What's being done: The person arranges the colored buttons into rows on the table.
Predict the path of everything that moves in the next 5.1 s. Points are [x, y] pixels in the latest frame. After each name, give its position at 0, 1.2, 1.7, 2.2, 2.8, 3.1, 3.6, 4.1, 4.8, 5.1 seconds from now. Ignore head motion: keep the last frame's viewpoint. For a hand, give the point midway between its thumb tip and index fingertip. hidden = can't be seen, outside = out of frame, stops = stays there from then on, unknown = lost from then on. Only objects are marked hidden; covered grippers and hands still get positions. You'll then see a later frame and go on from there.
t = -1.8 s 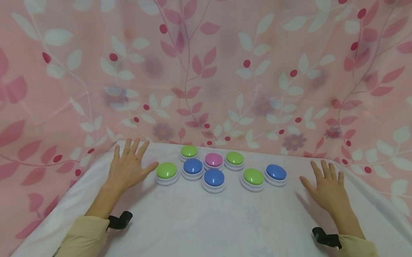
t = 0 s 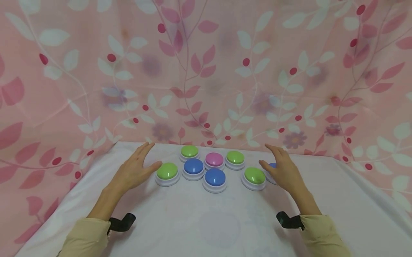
green button with white base: [167, 173] [167, 173] [167, 173] [167, 173] [167, 173] [166, 173] [165, 173] [168, 171] [176, 175] [174, 181]
left hand: [154, 153] [159, 159] [161, 163] [162, 166] [165, 174] [165, 175] [164, 175] [168, 172] [176, 176] [174, 183]
right hand: [263, 154] [187, 164] [172, 171] [163, 175] [168, 175] [169, 174] [169, 175] [171, 171] [177, 172] [175, 179]

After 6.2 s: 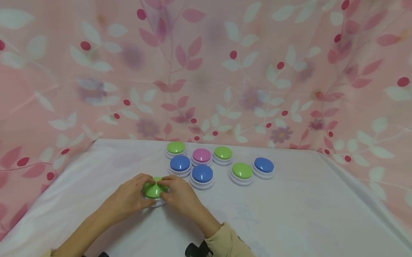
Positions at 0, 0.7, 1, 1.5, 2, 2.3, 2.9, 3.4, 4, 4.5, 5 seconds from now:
left hand: [152, 195] [152, 196] [152, 195] [154, 189] [162, 177] [168, 172] [191, 168] [200, 172] [201, 176] stops
right hand: [157, 189] [158, 190] [158, 190] [162, 182] [171, 176] [185, 172] [200, 170] [202, 175] stops

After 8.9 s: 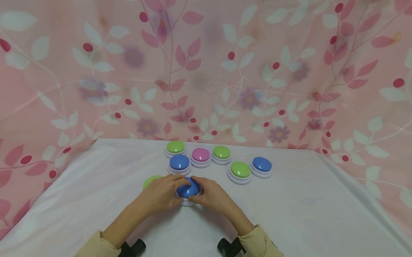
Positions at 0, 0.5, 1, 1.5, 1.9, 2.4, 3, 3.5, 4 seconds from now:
left hand: [184, 194] [184, 194] [185, 195] [186, 194] [188, 189] [201, 179] [229, 168] [236, 173] [235, 173]
right hand: [188, 189] [188, 189] [188, 189] [188, 188] [195, 181] [212, 168] [236, 166] [241, 170] [240, 169]

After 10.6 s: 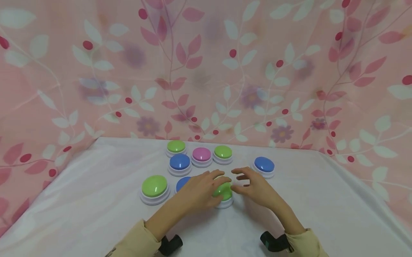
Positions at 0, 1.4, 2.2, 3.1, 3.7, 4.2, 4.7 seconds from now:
left hand: [226, 190] [259, 168] [260, 170] [261, 176] [258, 171] [256, 168] [252, 169]
right hand: [231, 180] [268, 170] [268, 171] [268, 169] [266, 168] [264, 165] [260, 166]

